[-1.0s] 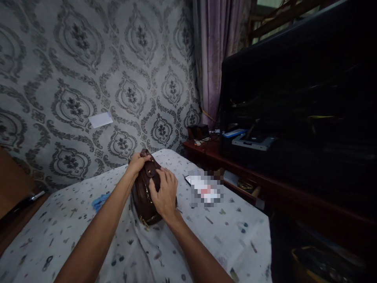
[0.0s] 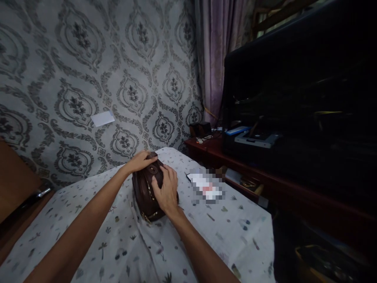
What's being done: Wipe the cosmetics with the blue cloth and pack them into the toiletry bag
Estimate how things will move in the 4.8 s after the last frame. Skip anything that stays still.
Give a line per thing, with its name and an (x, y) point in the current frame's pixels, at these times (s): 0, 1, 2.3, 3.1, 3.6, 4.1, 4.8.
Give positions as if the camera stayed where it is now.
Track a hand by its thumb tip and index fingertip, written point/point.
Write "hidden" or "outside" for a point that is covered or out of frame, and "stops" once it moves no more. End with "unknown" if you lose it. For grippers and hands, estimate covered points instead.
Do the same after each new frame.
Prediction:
right hand: (155, 177)/(158, 167) (156, 183)/(160, 170) (155, 182)/(157, 172) (149, 185)/(157, 172) (151, 185)/(157, 171) stops

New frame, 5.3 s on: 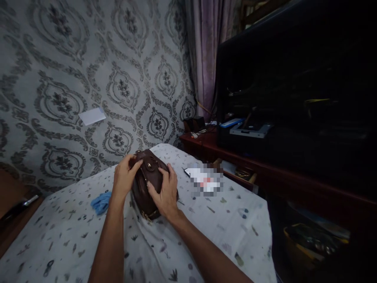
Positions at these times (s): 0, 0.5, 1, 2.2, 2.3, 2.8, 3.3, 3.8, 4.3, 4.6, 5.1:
left hand: (141, 160)/(140, 160) (135, 162)/(138, 165) (140, 165)/(141, 167) (152, 166)/(155, 164) (147, 168)/(149, 161) (137, 168)/(139, 173) (143, 172)/(142, 177) (159, 168)/(159, 166) (159, 165)/(159, 168) (161, 173)/(162, 168) (161, 216)/(165, 196)
right hand: (150, 183)/(157, 169) (150, 185)/(156, 169) (150, 183)/(157, 169) (156, 183)/(170, 169) (156, 183)/(170, 169) (153, 186)/(169, 168) (151, 187)/(169, 168) (155, 185)/(168, 169) (158, 183)/(168, 168) (158, 183)/(168, 165) (163, 172)/(158, 168)

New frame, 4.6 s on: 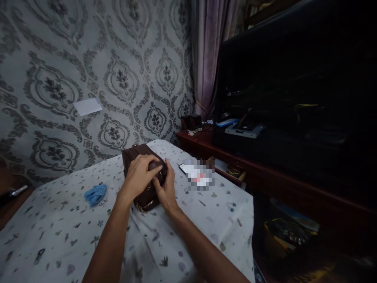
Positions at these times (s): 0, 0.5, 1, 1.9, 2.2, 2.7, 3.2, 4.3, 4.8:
brown leather toiletry bag: (145, 175) (142, 174) (142, 174) (139, 175) (136, 175) (135, 176) (137, 177) (140, 175) (140, 175)
left hand: (157, 167)/(158, 162) (155, 207)/(160, 189) (152, 209)/(157, 188) (154, 205)/(158, 192) (154, 205)/(158, 193) (152, 204)/(155, 188) (153, 206)/(156, 193) (147, 205)/(156, 188) (146, 206)/(157, 189)
right hand: (154, 176)/(165, 159) (160, 166)/(155, 162) (161, 165)/(158, 162) (154, 177)/(151, 178) (137, 179)/(144, 186) (144, 170)/(140, 170) (141, 173)/(140, 177) (162, 169)/(163, 173) (162, 169)/(168, 177)

